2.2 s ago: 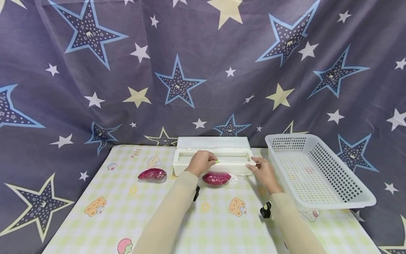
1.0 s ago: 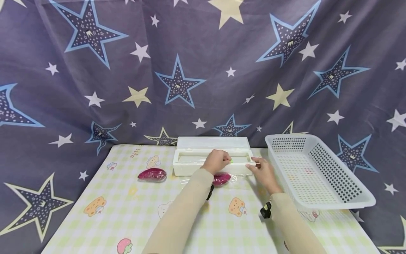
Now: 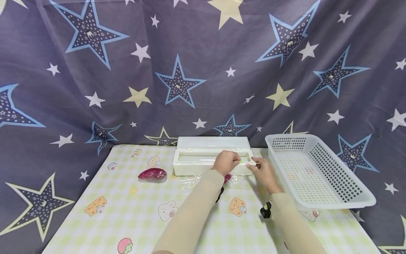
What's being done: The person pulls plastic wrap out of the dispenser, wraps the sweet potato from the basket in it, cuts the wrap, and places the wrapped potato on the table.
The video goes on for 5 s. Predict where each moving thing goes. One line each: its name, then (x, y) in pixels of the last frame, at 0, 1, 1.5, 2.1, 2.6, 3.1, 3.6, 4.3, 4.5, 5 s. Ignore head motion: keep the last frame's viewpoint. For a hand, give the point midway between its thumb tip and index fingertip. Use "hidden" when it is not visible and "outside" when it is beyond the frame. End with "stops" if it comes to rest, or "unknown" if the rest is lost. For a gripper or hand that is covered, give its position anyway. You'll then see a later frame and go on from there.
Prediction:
purple sweet potato in plastic wrap: (227, 178) (227, 178) (227, 178) (227, 178) (227, 178) (227, 178) (227, 178) (216, 180) (216, 182) (216, 186)
green slide cutter: (240, 162) (247, 162) (252, 163) stops
left hand: (235, 161) (240, 161) (242, 163) (242, 161) (231, 159) (215, 161) (207, 169) (208, 179) (208, 180) (208, 183)
right hand: (244, 160) (243, 160) (244, 160) (245, 159) (243, 160) (236, 162) (223, 171) (219, 178) stops

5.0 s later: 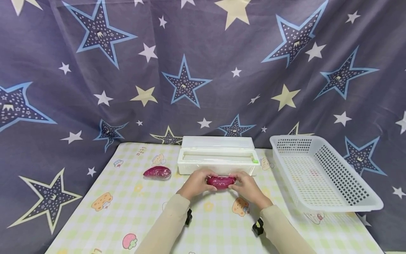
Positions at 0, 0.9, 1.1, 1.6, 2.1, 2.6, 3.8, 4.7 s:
purple sweet potato in plastic wrap: (221, 182) (221, 182) (221, 183) (220, 185) (221, 188) (221, 192) (217, 196) (221, 194)
left hand: (212, 182) (211, 182) (211, 183) (213, 183) (212, 185) (210, 190) stops
right hand: (223, 180) (223, 181) (224, 182) (225, 180) (225, 185) (224, 191) (219, 195) (219, 193)

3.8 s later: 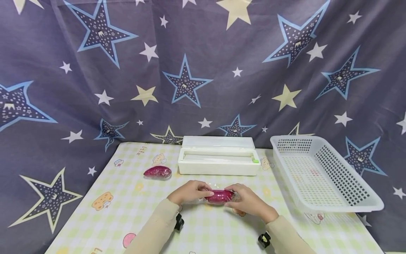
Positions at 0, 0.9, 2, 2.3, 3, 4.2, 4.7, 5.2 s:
purple sweet potato in plastic wrap: (219, 196) (221, 195) (220, 191) (220, 190) (219, 188) (219, 198) stops
left hand: (208, 192) (209, 190) (214, 189) (214, 188) (213, 184) (213, 190) (213, 192) (210, 202)
right hand: (219, 195) (220, 193) (226, 186) (226, 184) (217, 187) (218, 190) (214, 188) (213, 189)

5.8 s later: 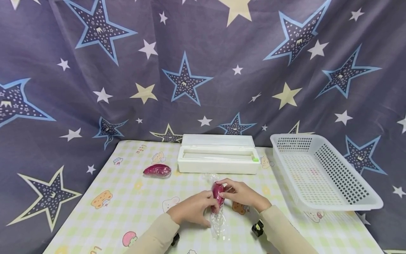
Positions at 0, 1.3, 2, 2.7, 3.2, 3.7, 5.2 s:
left hand: (209, 218) (212, 196) (212, 199) (215, 207) (215, 202) (216, 197) (214, 188)

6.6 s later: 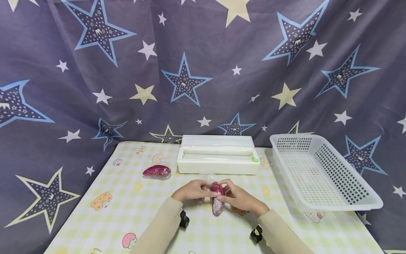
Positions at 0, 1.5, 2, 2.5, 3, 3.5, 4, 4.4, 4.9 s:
left hand: (210, 192) (214, 187) (217, 189) (210, 178) (211, 184) (213, 188) (212, 189) (213, 188) (207, 193)

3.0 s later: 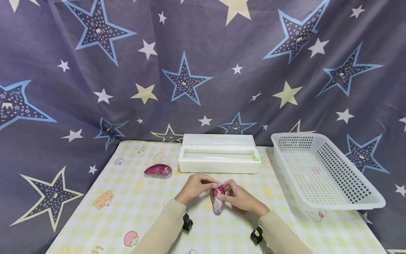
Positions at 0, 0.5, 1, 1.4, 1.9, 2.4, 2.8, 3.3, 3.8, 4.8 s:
purple sweet potato in plastic wrap: (218, 198) (218, 199) (218, 199) (219, 198) (218, 194) (217, 192) (218, 191) (218, 190) (220, 186) (215, 180)
left hand: (212, 183) (214, 187) (213, 188) (214, 187) (208, 192) (206, 194) (207, 191) (208, 186) (213, 182) (207, 172)
right hand: (215, 190) (215, 189) (214, 185) (213, 189) (213, 188) (217, 182) (216, 184) (215, 182) (220, 177) (216, 179)

